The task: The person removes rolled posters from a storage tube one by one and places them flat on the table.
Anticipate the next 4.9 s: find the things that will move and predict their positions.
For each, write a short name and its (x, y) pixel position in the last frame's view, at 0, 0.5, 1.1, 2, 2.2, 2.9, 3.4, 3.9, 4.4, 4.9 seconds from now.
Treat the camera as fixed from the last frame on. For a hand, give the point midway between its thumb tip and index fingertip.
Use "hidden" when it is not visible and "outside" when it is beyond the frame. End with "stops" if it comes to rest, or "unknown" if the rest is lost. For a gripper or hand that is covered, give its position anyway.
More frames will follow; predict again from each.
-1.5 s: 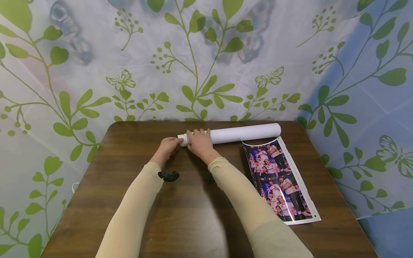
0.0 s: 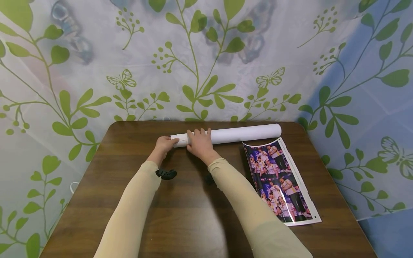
glossy group photo poster with white back: (179, 140) (180, 140) (180, 140) (178, 140) (177, 140) (176, 141) (174, 141) (174, 141) stops
left hand: (179, 142) (179, 139) (177, 138) (171, 137) (170, 138) (168, 137) (164, 138) (163, 138) (161, 138) (158, 138)

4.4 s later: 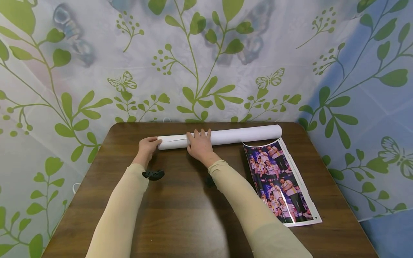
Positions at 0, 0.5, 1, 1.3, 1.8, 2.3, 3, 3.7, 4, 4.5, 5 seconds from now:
glossy group photo poster with white back: (173, 142) (171, 143) (170, 143) (169, 143) (168, 143) (166, 143) (165, 143) (163, 143) stops
left hand: (161, 139) (158, 140) (155, 140) (153, 140) (150, 140) (147, 140) (144, 141) (141, 141) (139, 142) (137, 142) (135, 143)

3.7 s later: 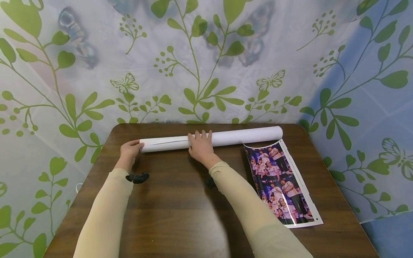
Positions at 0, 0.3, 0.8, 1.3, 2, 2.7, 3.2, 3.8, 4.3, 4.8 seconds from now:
glossy group photo poster with white back: (165, 144) (164, 144) (163, 145) (162, 145) (161, 145) (160, 145) (159, 145) (157, 145) stops
left hand: (143, 142) (141, 142) (139, 143) (137, 144) (136, 144) (134, 143) (131, 144) (126, 145) (124, 146) (123, 146)

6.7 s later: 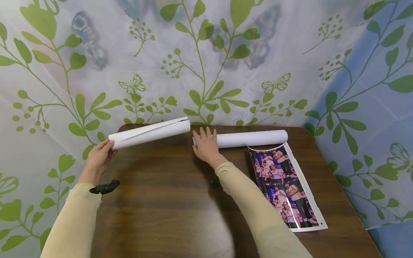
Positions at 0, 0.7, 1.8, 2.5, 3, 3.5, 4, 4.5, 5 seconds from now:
glossy group photo poster with white back: (150, 133) (162, 131) (192, 144) (199, 159) (195, 159) (197, 152) (202, 161) (210, 174) (215, 188)
left hand: (115, 140) (123, 132) (157, 129) (164, 128) (168, 128) (175, 135) (182, 148) (189, 161) (197, 175)
right hand: (196, 138) (212, 117) (210, 142) (214, 146) (215, 147) (221, 143) (228, 152) (236, 163) (240, 176)

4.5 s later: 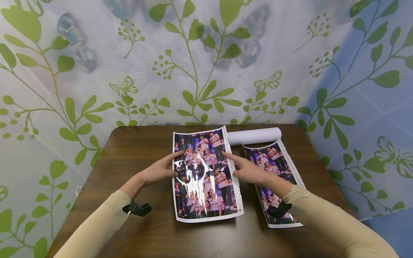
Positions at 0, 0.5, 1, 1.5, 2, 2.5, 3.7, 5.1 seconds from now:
glossy group photo poster with white back: (205, 174) (211, 188) stops
left hand: (183, 162) (192, 176) (191, 178) (188, 178) (188, 177) (188, 176) (192, 196) (193, 206)
right hand: (231, 162) (235, 175) (235, 180) (232, 180) (231, 179) (232, 177) (229, 196) (228, 209)

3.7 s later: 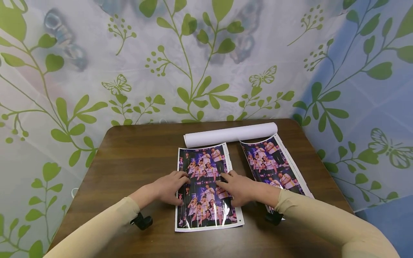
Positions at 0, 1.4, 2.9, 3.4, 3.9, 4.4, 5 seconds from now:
left hand: (190, 194) (191, 204) (188, 178) (186, 170) (186, 169) unknown
right hand: (226, 192) (226, 205) (225, 186) (226, 171) (226, 167) unknown

